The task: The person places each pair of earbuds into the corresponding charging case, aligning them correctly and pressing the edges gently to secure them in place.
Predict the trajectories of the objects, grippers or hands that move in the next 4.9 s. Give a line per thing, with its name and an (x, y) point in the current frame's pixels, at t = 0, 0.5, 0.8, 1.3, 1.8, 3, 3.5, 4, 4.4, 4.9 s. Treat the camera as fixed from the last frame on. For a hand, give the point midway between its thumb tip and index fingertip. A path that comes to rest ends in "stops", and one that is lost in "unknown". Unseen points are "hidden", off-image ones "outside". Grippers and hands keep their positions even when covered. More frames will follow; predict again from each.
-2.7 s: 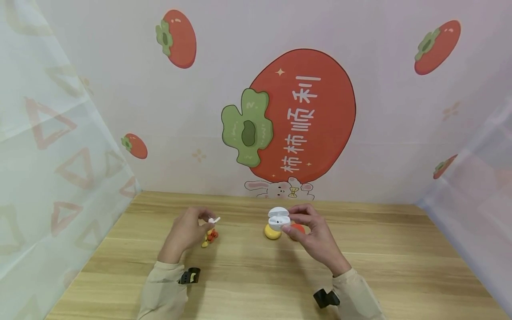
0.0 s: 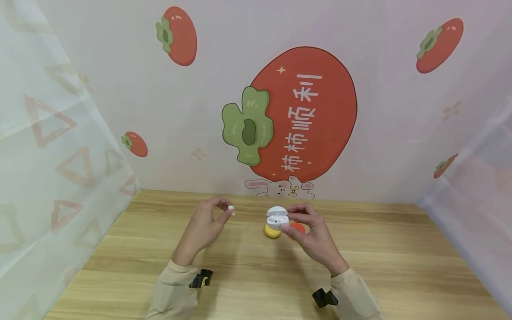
white earbud: (231, 209) (240, 209) (252, 211) (264, 215) (270, 219) hidden hidden hidden hidden hidden
left hand: (231, 210) (241, 209) (252, 212) (265, 217) (271, 222) (275, 229) (275, 228) (261, 211) (261, 211) (262, 216)

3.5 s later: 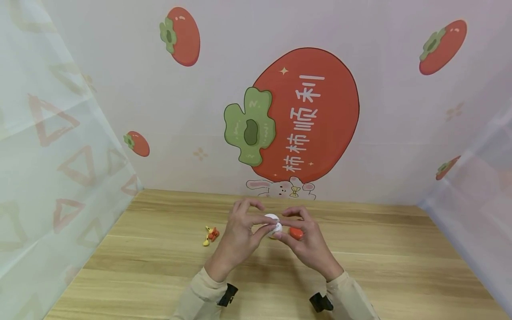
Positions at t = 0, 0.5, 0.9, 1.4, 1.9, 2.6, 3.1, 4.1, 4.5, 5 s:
left hand: (277, 228) (263, 211) (262, 212) (264, 217) (266, 221) (267, 223) (269, 223) (278, 228) (277, 227) (265, 228)
right hand: (274, 232) (280, 226) (280, 227) (277, 232) (274, 234) (274, 233) (276, 231) (280, 228) (277, 230) (283, 226)

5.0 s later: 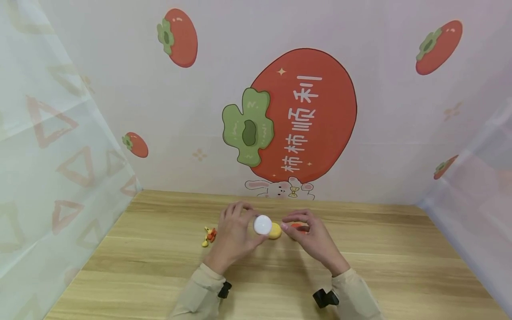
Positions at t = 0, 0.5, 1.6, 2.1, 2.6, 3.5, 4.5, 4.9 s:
white charging case: (263, 225) (251, 224) (246, 228) stops
left hand: (264, 228) (250, 227) (246, 232) (241, 222) (230, 215) (235, 216) (256, 223) (265, 226)
right hand: (281, 226) (283, 227) (281, 227) (276, 230) (271, 230) (272, 231) (285, 234) (281, 237)

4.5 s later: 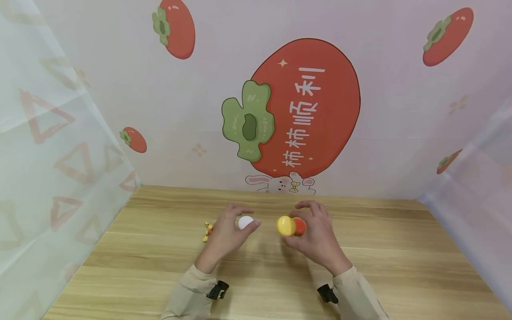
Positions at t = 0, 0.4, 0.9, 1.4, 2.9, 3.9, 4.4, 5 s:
yellow charging case: (286, 226) (283, 229) (277, 234) (275, 235) (273, 229) (274, 225) stops
left hand: (257, 219) (266, 222) (272, 231) (271, 234) (270, 223) stops
right hand: (286, 230) (282, 234) (276, 238) (274, 240) (272, 235) (274, 230) stops

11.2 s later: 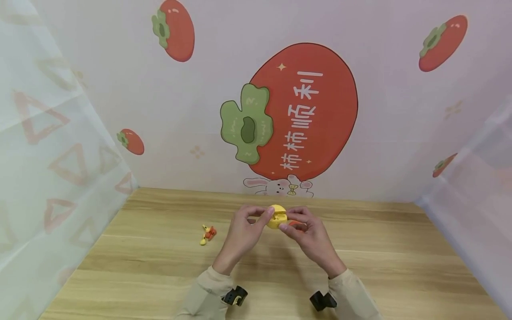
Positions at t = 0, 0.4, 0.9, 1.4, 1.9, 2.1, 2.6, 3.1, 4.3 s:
left hand: (275, 213) (273, 214) (254, 205) (220, 201) (208, 212) (207, 217) (206, 225) (207, 230) (206, 232)

